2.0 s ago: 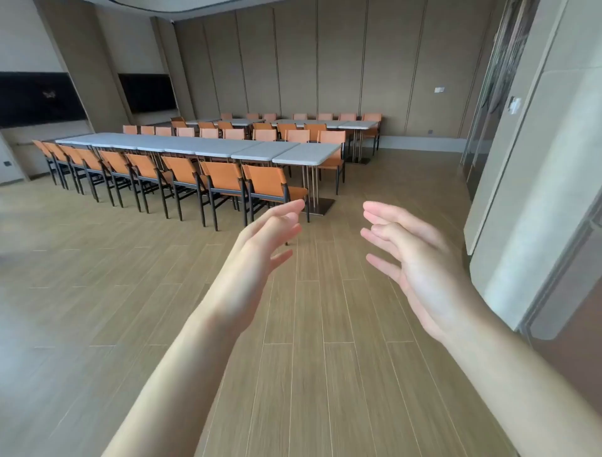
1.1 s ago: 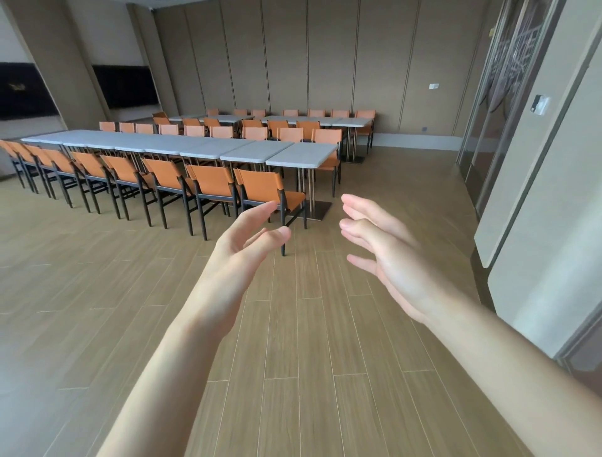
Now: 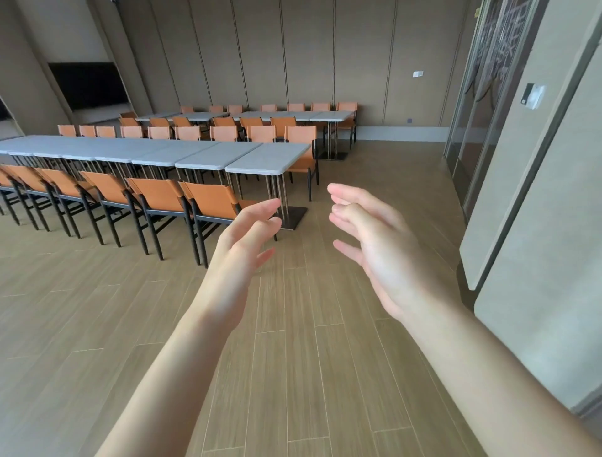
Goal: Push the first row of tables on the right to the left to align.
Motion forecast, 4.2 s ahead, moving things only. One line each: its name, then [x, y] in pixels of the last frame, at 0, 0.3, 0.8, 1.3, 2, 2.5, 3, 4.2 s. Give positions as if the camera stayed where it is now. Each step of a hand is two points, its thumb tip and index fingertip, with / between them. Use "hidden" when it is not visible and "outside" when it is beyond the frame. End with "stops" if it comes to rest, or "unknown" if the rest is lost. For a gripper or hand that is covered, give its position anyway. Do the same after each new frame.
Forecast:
left hand: [274, 216]/[287, 197] [271, 182]/[283, 169] [248, 134]/[257, 125] [243, 135]/[249, 128] [273, 119]/[278, 116] [269, 122]/[273, 119] [248, 115]/[252, 114] [246, 114]/[249, 114]
right hand: [338, 207]/[326, 181] [319, 175]/[311, 156] [282, 139]/[280, 127] [273, 137]/[270, 127] [296, 119]/[292, 113] [290, 124]/[285, 119] [269, 117]/[265, 113] [262, 112]/[259, 110]

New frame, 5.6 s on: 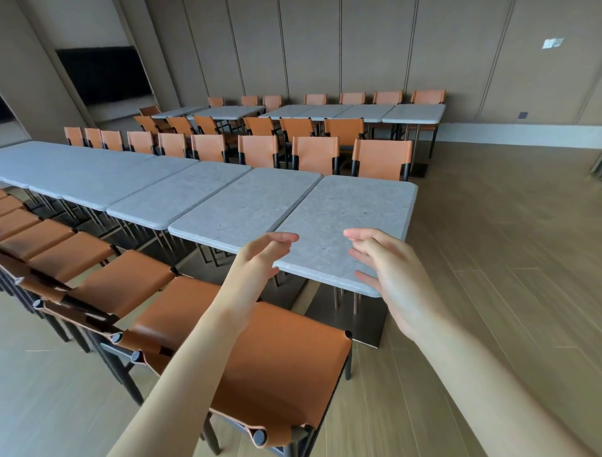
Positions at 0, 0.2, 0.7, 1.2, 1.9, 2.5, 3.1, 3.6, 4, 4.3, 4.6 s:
gray stone-look pedestal table: [347, 221] [347, 221] [347, 221] [347, 221] [347, 221] [347, 221] [339, 232] stops
left hand: [288, 240]/[304, 237] [274, 225]/[288, 224] [296, 238]/[305, 236] [273, 235]/[280, 231] [246, 263]/[248, 249] [264, 258]/[269, 245] [284, 272]/[289, 252] [285, 273]/[295, 249] stops
right hand: [357, 241]/[342, 231] [328, 243]/[314, 234] [333, 227]/[323, 220] [301, 220]/[295, 214] [256, 248]/[261, 239] [280, 263]/[294, 252] [295, 274]/[320, 272] [298, 276]/[319, 262] [301, 272]/[322, 258] [299, 269]/[321, 255] [299, 269]/[320, 253]

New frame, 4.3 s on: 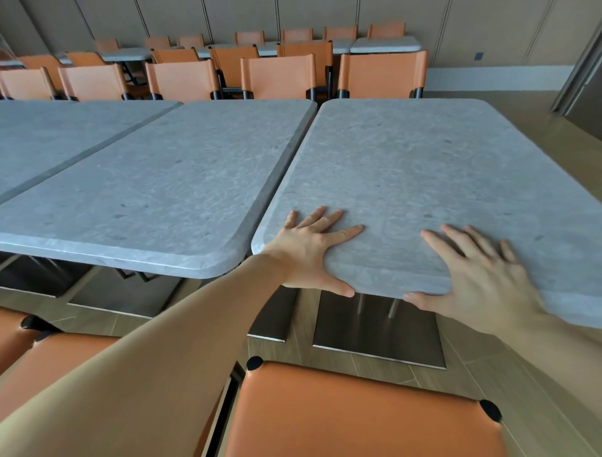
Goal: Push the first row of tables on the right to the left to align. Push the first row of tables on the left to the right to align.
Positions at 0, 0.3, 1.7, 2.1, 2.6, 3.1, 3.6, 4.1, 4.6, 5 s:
gray stone-look pedestal table: [421, 179] [423, 178] [403, 196] stops
left hand: [352, 291]/[363, 223] [352, 290]/[362, 221] [476, 220]/[464, 195] [477, 204]/[451, 188] [481, 210]/[449, 191] [487, 182]/[454, 179] outside outside outside outside
right hand: [403, 291]/[429, 237] [403, 292]/[428, 233] [517, 260]/[483, 230] [538, 233]/[511, 216] [533, 233]/[502, 205] [549, 167]/[503, 156] outside outside outside [410, 4]/[406, 9]

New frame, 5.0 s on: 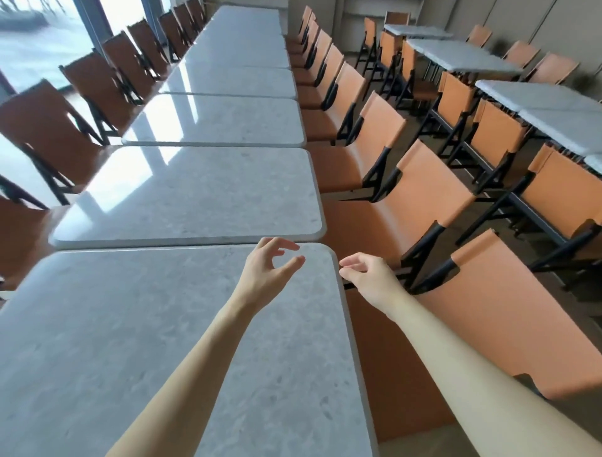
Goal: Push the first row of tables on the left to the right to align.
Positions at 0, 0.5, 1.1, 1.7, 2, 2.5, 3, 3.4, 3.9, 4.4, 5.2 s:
gray stone-look pedestal table: [179, 363] [179, 363] [179, 363] [179, 363] [178, 376] [174, 377] [182, 381] [182, 377] [184, 376] [179, 380] [190, 372]
left hand: [301, 256]/[300, 250] [328, 257]/[322, 250] [328, 292]/[323, 283] [355, 344]/[317, 327] [355, 341]/[315, 325] [359, 342]/[314, 325] [363, 340]/[320, 323] [358, 341]/[318, 322] [355, 341]/[317, 321] [350, 341]/[312, 320] [346, 338]/[309, 321]
right hand: [342, 268]/[341, 266] [347, 268]/[344, 265] [325, 315]/[315, 298] [323, 315]/[316, 287] [319, 317]/[313, 288] [320, 324]/[305, 291] [330, 328]/[305, 318] [328, 328]/[305, 318] [327, 328]/[305, 317] [321, 329]/[298, 318] [323, 327]/[293, 315]

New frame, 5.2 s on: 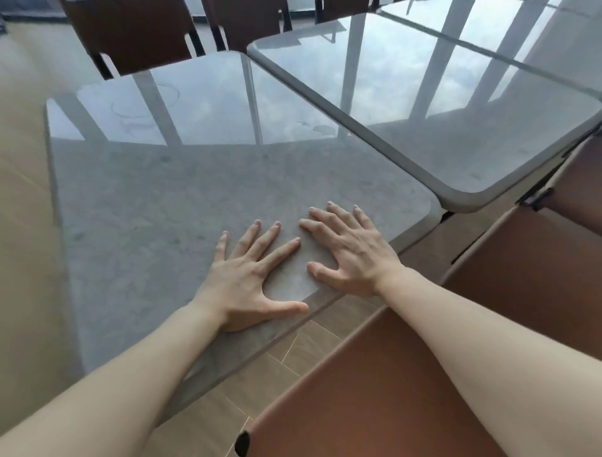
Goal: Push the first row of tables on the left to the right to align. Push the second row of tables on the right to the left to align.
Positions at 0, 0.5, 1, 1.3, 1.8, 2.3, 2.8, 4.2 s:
left hand: [307, 303]/[302, 237] [292, 277]/[299, 233] [290, 275]/[298, 231] [294, 274]/[297, 231] [276, 273]/[288, 229] outside/[46, 134] outside outside
right hand: [308, 264]/[303, 220] [311, 261]/[307, 218] [309, 258]/[306, 218] [306, 214]/[305, 209] [245, 283]/[284, 280] outside unknown

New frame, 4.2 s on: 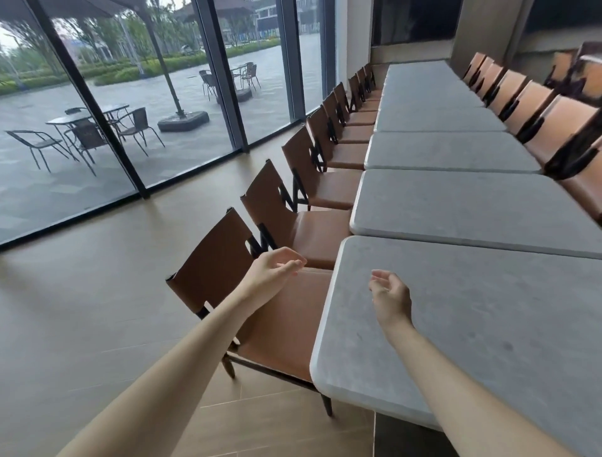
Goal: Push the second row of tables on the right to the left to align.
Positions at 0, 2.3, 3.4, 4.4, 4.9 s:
gray stone-look pedestal table: [480, 335] [480, 335] [480, 335] [471, 352] [473, 359]
left hand: [301, 261]/[306, 264] [234, 238]/[245, 242] [298, 229]/[315, 225] [338, 251]/[370, 241] [343, 253]/[372, 242]
right hand: [372, 283]/[369, 274] [247, 271]/[258, 269] [300, 244]/[315, 244] [338, 243]/[366, 250] [340, 242]/[370, 250]

